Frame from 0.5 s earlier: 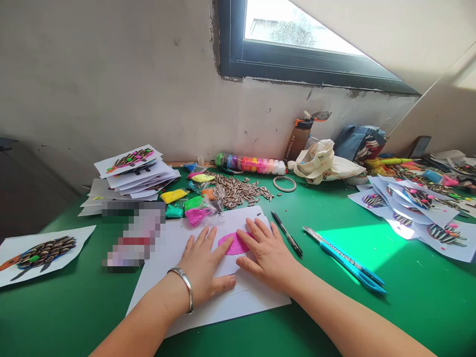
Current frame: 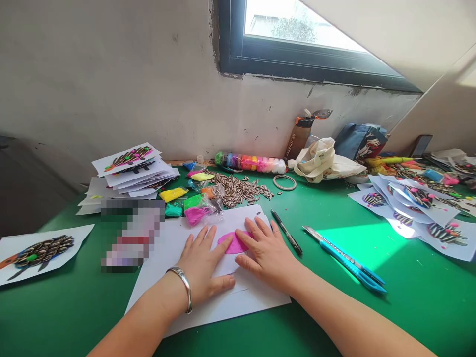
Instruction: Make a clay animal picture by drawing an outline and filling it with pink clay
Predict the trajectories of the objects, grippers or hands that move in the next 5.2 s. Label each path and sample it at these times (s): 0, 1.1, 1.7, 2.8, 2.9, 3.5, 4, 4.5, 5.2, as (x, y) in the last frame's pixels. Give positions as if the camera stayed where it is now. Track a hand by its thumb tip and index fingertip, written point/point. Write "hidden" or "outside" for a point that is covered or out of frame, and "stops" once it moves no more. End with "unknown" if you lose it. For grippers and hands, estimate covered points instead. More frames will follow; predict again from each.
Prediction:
left hand: (233, 280)/(230, 238) (231, 279)/(228, 237) (231, 280)/(229, 237) (229, 266)/(230, 236) stops
right hand: (237, 259)/(236, 233) (261, 231)/(256, 235) (262, 237)/(258, 247) (258, 236)/(253, 242) (257, 236)/(252, 242) (259, 235)/(254, 240) (260, 232)/(256, 238) (263, 229)/(257, 234) (261, 228)/(256, 234)

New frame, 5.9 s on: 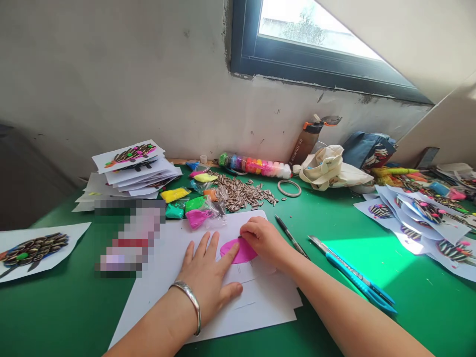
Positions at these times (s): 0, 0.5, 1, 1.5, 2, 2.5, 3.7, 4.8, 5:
right hand: (245, 233)/(240, 239) (248, 233)/(244, 240) (246, 233)/(241, 238) (240, 233)/(234, 239) (235, 234)/(231, 242) (230, 237)/(227, 246) (222, 241)/(219, 249) (254, 259)/(251, 266) (254, 258)/(251, 266)

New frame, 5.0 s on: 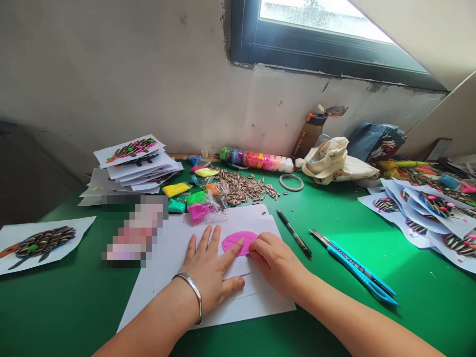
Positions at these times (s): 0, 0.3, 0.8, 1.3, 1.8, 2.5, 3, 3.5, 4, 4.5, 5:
right hand: (255, 250)/(252, 258) (246, 254)/(242, 257) (257, 250)/(254, 257) (261, 248)/(258, 255) (264, 244)/(260, 250) (265, 241)/(264, 249) (264, 238)/(260, 244) (264, 238)/(261, 244) (265, 236)/(261, 240) (266, 233)/(262, 238) (268, 225)/(264, 229)

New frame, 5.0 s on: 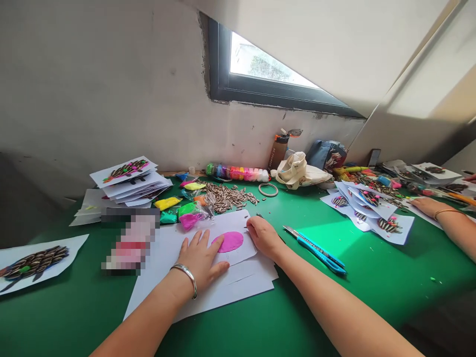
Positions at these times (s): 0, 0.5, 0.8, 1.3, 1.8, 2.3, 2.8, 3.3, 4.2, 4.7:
right hand: (250, 227)/(248, 231) (252, 229)/(248, 232) (246, 238)/(238, 239) (248, 240)/(242, 245) (249, 241)/(239, 243) (248, 239)/(240, 242) (234, 234)/(228, 240) (233, 235)/(228, 240) (229, 244)/(221, 248) (228, 253)/(216, 256)

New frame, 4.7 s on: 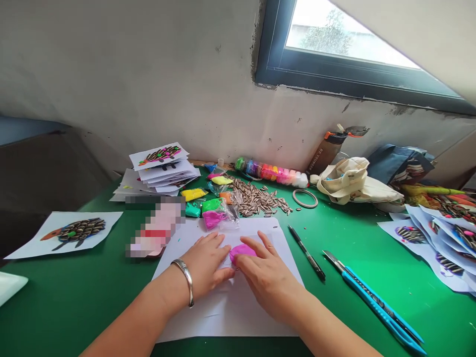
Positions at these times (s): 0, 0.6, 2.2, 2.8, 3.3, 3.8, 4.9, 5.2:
left hand: (234, 270)/(233, 250) (231, 281)/(234, 252) (240, 281)/(245, 249) (247, 275)/(250, 244) (233, 257)/(237, 248) (228, 257)/(231, 256) (217, 233)/(223, 222) (215, 234)/(225, 221)
right hand: (252, 267)/(237, 267) (260, 265)/(245, 265) (263, 241)/(256, 244) (267, 239)/(261, 239) (273, 238)/(267, 235) (273, 239)/(266, 238) (235, 203)/(233, 211) (218, 203)/(219, 198)

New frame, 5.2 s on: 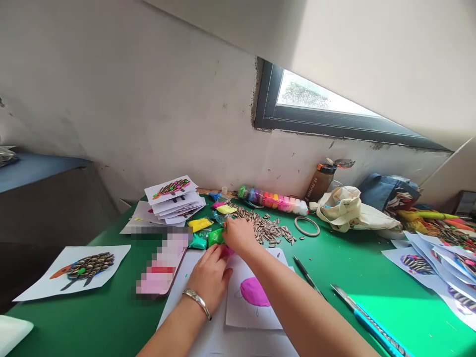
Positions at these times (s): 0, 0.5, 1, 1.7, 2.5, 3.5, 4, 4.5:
bag of bright green clay: (216, 236) (240, 230) (244, 267) (245, 273) (247, 275) (236, 263) (228, 244) (226, 235)
small piece of green clay: hidden hidden hidden hidden hidden (280, 267) (276, 257) (284, 259)
left hand: (225, 267)/(233, 252) (230, 258)/(232, 243) (249, 272)/(244, 258) (249, 271)/(245, 261) (252, 274)/(247, 264) (242, 260)/(237, 252) (232, 252)/(222, 236) (226, 244)/(219, 230)
right hand: (225, 233)/(226, 228) (252, 229)/(248, 221) (263, 274)/(262, 269) (259, 291)/(254, 281) (261, 290)/(269, 293) (273, 269)/(277, 272) (282, 260)/(277, 255) (288, 252)/(286, 261)

